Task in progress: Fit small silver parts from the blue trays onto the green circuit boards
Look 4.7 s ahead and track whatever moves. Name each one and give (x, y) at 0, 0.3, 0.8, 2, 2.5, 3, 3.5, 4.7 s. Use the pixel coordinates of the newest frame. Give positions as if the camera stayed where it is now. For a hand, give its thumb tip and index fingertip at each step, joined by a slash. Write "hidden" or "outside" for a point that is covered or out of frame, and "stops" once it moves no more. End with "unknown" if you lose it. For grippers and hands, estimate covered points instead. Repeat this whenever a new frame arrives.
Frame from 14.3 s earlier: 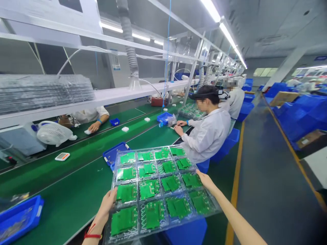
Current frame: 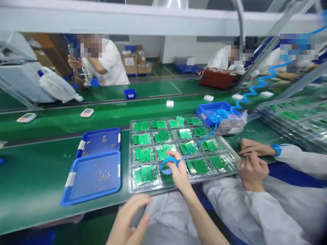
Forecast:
light blue shallow parts tray: (93, 177) (93, 177) (93, 177) (93, 177) (93, 177) (93, 177) (93, 177) (107, 178)
dark blue shallow parts tray: (101, 142) (101, 142) (101, 142) (101, 142) (101, 142) (101, 142) (101, 142) (110, 143)
left hand: (150, 211)/(152, 201) (168, 176)/(170, 175) (175, 173)/(176, 176) (187, 167)/(186, 172) (198, 173)/(193, 177) (204, 215)/(198, 212) (107, 156)/(107, 154) (89, 154)/(86, 154)
right hand: (168, 162)/(167, 155) (171, 175)/(168, 163) (176, 153)/(174, 168) (187, 152)/(180, 145) (208, 140)/(208, 136) (175, 168)/(172, 166) unknown

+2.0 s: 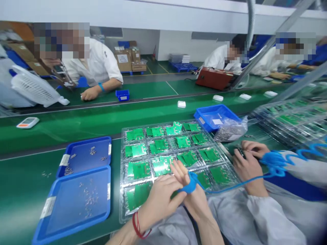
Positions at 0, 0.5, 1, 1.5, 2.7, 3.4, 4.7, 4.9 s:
light blue shallow parts tray: (77, 203) (77, 203) (77, 203) (77, 203) (96, 197) stops
dark blue shallow parts tray: (87, 155) (87, 155) (87, 155) (87, 155) (100, 153) stops
left hand: (188, 192)/(186, 196) (201, 200)/(195, 203) outside/(201, 244) (90, 183)/(91, 177) (75, 170)/(71, 168) (116, 156)/(115, 152) (107, 160)/(110, 163) (105, 156)/(108, 157)
right hand: (188, 171)/(179, 159) (212, 157)/(211, 149) (174, 190)/(170, 186) unknown

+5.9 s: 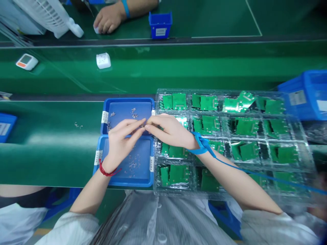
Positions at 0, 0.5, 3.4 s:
small silver part: (145, 125) (151, 121) hidden
left hand: (144, 128)/(147, 121) (145, 125)/(150, 122) (149, 123)/(142, 120)
right hand: (145, 126)/(150, 131) (151, 116)/(156, 127) (144, 118)/(147, 122)

